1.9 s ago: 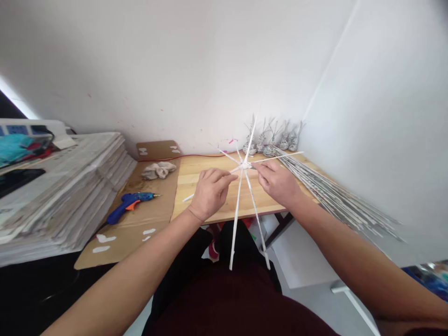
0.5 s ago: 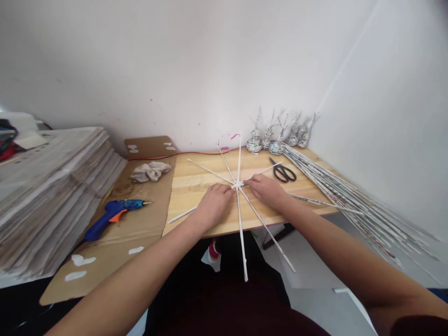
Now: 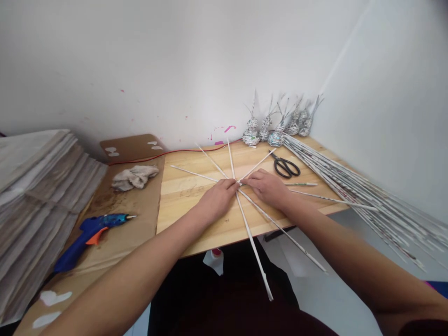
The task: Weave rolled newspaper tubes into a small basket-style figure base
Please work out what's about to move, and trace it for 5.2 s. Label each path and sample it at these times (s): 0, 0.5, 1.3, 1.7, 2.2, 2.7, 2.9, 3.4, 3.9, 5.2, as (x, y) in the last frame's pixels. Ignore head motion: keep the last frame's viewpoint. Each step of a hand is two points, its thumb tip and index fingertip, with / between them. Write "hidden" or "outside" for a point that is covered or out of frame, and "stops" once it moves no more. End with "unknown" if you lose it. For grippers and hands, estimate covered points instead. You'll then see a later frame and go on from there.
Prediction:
right hand: (251, 186)/(240, 182) (265, 186)/(256, 181) (248, 179)/(240, 176) (248, 179)/(240, 179) (245, 180)/(237, 181) (241, 181)/(238, 181) (242, 179)/(239, 180) (282, 166)/(283, 172) (337, 181)/(340, 184) (318, 171)/(324, 177)

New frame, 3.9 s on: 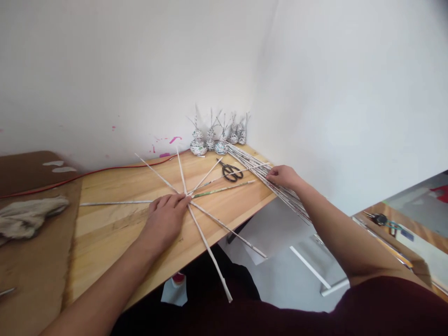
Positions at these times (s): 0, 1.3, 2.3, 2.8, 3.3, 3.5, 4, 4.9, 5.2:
single rolled newspaper tube: hidden hidden (272, 166) (294, 161) (276, 165) (283, 166) (300, 168) (263, 160) (268, 167)
right hand: (267, 178)/(269, 179) (255, 172)/(259, 176) (268, 167)/(269, 170) (294, 161)/(293, 164) (274, 164)/(271, 166) (282, 165)/(279, 168) (298, 169)/(296, 172) (258, 159)/(260, 162) (261, 169)/(267, 170)

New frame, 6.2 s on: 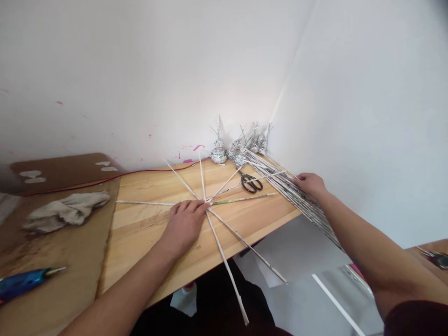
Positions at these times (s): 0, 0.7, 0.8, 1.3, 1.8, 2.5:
single rolled newspaper tube: (297, 179) (291, 180) (289, 180) (277, 167) (266, 181) (233, 192)
right hand: (291, 180)/(296, 184) (287, 181)/(291, 185) (286, 181)/(289, 184) (272, 166)/(274, 170) (260, 183)/(258, 184) (213, 198)/(211, 199)

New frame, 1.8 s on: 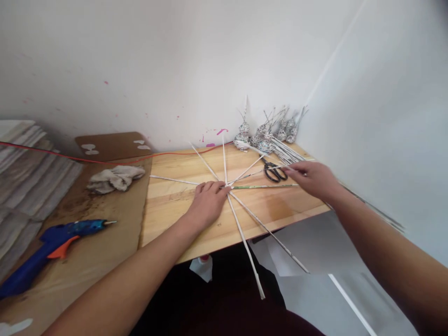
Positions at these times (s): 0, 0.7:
single rolled newspaper tube: (294, 170) (255, 178)
right hand: (287, 172)/(284, 173) (235, 182)/(232, 183)

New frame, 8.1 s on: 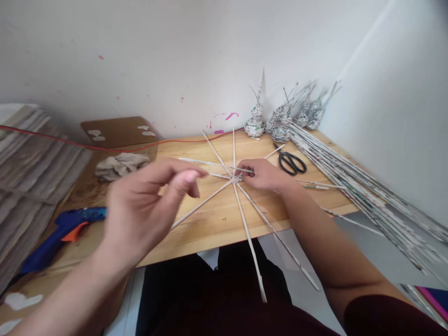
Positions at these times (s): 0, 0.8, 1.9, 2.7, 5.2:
single rolled newspaper tube: (270, 176) (260, 175) (262, 173) (261, 174) (267, 173)
left hand: (197, 179)/(202, 185) (223, 185)/(227, 181) (225, 188)/(232, 181) (224, 188)/(231, 182) unknown
right hand: (247, 177)/(236, 176) (230, 175)/(236, 176) (235, 177)/(235, 177) (227, 177)/(233, 175) (235, 175)/(237, 174)

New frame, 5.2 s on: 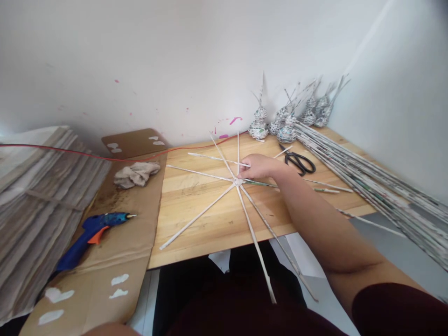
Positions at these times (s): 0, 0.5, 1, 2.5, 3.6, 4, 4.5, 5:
single rolled newspaper tube: (273, 175) (270, 175) (271, 173) (269, 173) stops

